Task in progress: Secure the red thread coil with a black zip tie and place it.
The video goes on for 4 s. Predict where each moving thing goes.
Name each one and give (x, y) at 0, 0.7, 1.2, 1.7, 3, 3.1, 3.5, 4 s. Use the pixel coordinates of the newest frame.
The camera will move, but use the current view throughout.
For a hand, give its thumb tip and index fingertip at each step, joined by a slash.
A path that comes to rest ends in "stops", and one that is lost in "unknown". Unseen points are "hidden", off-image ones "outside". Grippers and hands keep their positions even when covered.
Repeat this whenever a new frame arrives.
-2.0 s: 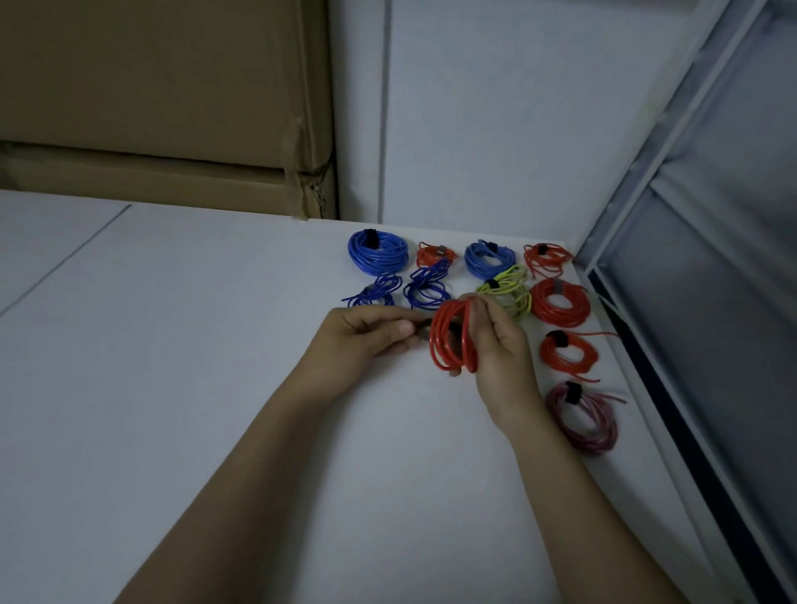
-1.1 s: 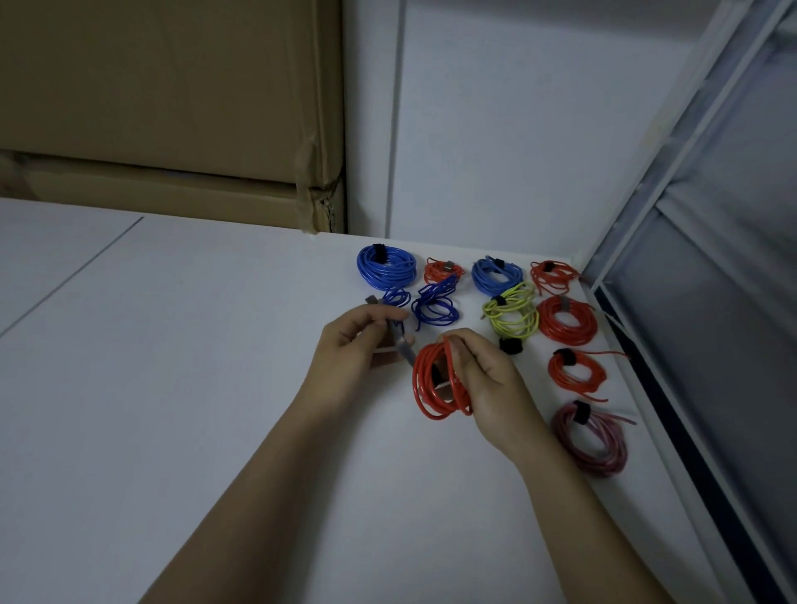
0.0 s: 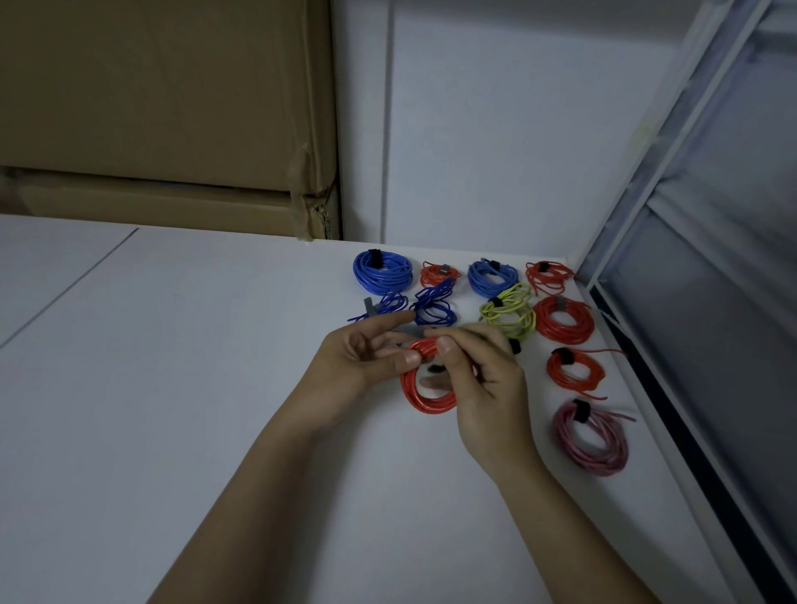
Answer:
red thread coil: (431, 377) (418, 379) (421, 386) (416, 394) (427, 397) (429, 391) (427, 396) (426, 386)
black strap tie: (421, 333) (418, 352) (426, 340) (411, 343) (434, 359) (440, 381) stops
left hand: (418, 359)/(422, 313) (408, 352)/(418, 326) (415, 355)/(427, 325) (394, 334)/(416, 328) (419, 340)/(413, 315) (421, 331)/(417, 310) (430, 362)/(424, 325) (429, 353)/(441, 337)
right hand: (443, 335)/(431, 324) (440, 347)/(423, 330) (427, 356)/(422, 336) (420, 365)/(416, 333) (433, 360)/(435, 348) (438, 361)/(440, 345) (440, 357)/(435, 339) (432, 366)/(435, 337)

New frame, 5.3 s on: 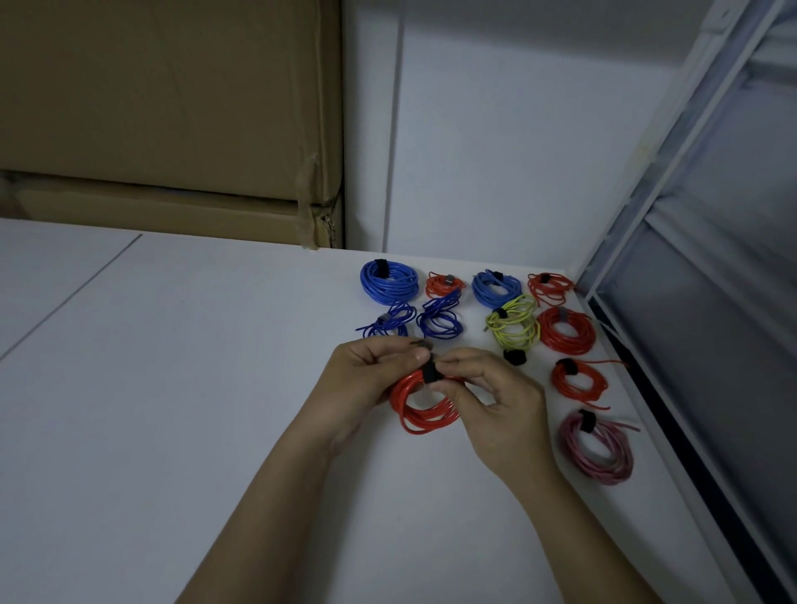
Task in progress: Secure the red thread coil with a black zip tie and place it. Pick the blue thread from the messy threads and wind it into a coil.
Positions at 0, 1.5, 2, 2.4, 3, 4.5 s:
red thread coil: (425, 400) (442, 405) (447, 412) (459, 417) (456, 394) (449, 386)
black strap tie: (430, 369) (438, 369) (439, 373) (457, 376) (448, 359) hidden
left hand: (429, 354)/(437, 349) (441, 372)/(452, 352) (442, 380)/(447, 365) (455, 381)/(464, 368) (446, 360)/(452, 348) (394, 329)/(387, 321)
right hand: (435, 381)/(438, 366) (453, 375)/(454, 348) (459, 387)/(454, 372) (478, 380)/(480, 381) (470, 374)/(490, 386) (461, 344)/(455, 341)

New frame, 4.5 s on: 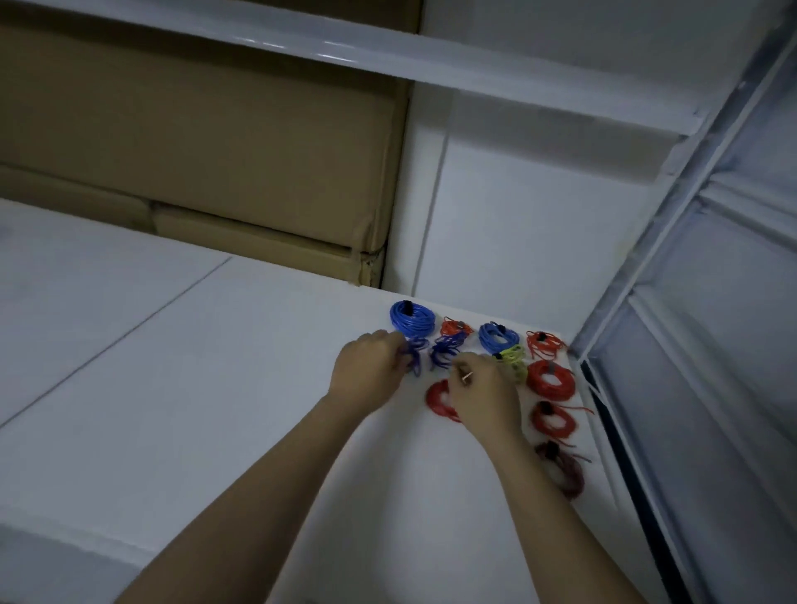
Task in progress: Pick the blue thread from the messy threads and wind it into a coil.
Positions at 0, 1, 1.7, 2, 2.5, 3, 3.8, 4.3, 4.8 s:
left hand: (407, 349)/(403, 344) outside outside outside outside outside outside outside outside
right hand: (455, 369)/(452, 367) outside outside outside outside outside outside outside outside

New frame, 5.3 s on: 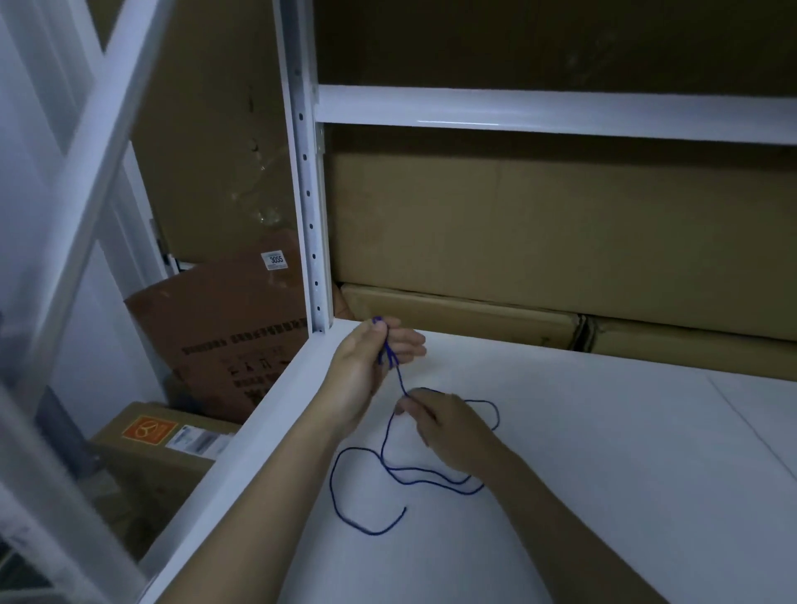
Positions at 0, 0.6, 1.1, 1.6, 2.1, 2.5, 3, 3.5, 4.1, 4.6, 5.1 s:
dark blue thread: (396, 442) (462, 460) (422, 426) (447, 404) (426, 371) (400, 318) (400, 322) (395, 322) (416, 349) (387, 334) (395, 355)
left hand: (381, 321)/(404, 329) (417, 362)/(421, 391) (398, 335)/(418, 336) (415, 344)/(414, 375) (377, 312)/(384, 335) (385, 289)/(390, 313) (401, 318)/(425, 323) (389, 299)/(413, 321) (405, 341)/(418, 369) (383, 311)/(408, 326) (395, 355)/(402, 371)
right hand: (405, 395)/(398, 417) (451, 349)/(439, 360) (402, 395)/(401, 398) (451, 371)/(443, 369) (478, 329)/(472, 343) (484, 291)/(476, 293) (431, 357)/(416, 356) (427, 336)/(406, 340) (426, 341)/(422, 347) (406, 364)/(389, 367) (416, 379)/(412, 389)

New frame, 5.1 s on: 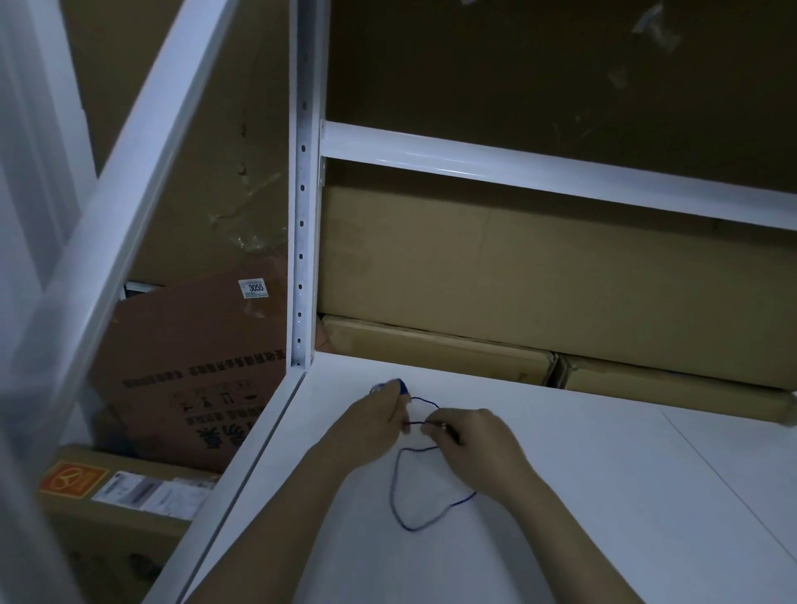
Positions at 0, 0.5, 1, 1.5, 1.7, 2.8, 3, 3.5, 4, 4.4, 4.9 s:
dark blue thread: (401, 396) (400, 386) (395, 372) (405, 391) (395, 380) (372, 399) (365, 385) (385, 418) (372, 397) (359, 386) (372, 430)
left hand: (400, 396)/(404, 412) (400, 360)/(421, 388) (398, 371)/(414, 386) (398, 363)/(413, 401) (392, 358)/(421, 365) (369, 375)/(397, 396) (365, 376)/(386, 373) (384, 404)/(399, 433) (364, 375)/(394, 394) (358, 377)/(378, 380) (380, 405)/(395, 439)
right hand: (427, 422)/(421, 432) (428, 390)/(414, 400) (405, 416)/(398, 425) (432, 380)/(420, 393) (404, 406)/(390, 418) (407, 411)/(387, 416) (379, 441)/(368, 446) (404, 411)/(404, 419) (399, 405)/(383, 412) (363, 467)/(380, 470) (387, 406)/(394, 408)

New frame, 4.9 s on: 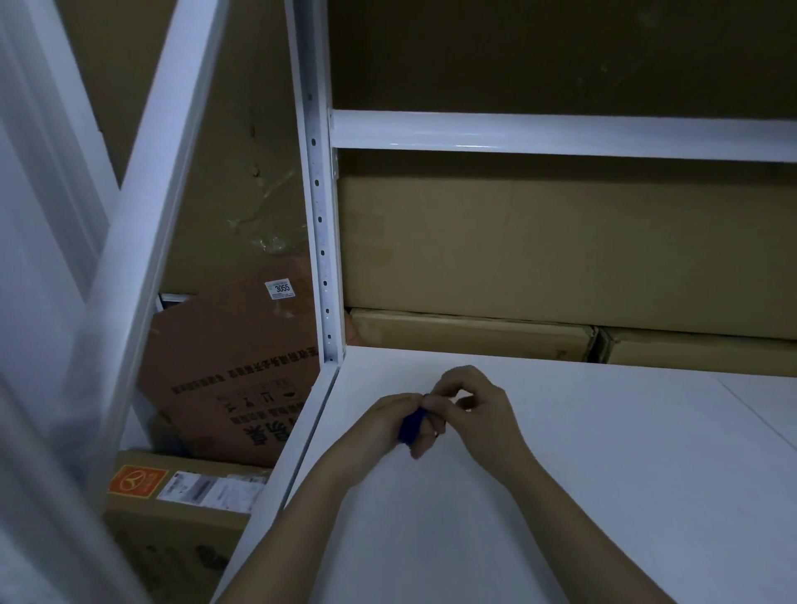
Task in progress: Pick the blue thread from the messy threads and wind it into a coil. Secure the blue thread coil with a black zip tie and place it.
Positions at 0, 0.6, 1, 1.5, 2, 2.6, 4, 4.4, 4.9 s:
dark blue thread: (412, 423) (411, 394) (413, 371) (439, 413) (438, 420) (454, 417) outside outside outside
left hand: (418, 397)/(436, 430) (402, 367)/(411, 402) (410, 361)/(431, 363) (440, 384)/(455, 421) (438, 385)/(448, 423) (440, 395)/(452, 417) outside outside outside
right hand: (425, 398)/(433, 400) (437, 387)/(422, 372) (433, 425)/(423, 423) (452, 391)/(456, 387) (450, 388)/(448, 409) (465, 386)/(451, 406) outside outside outside

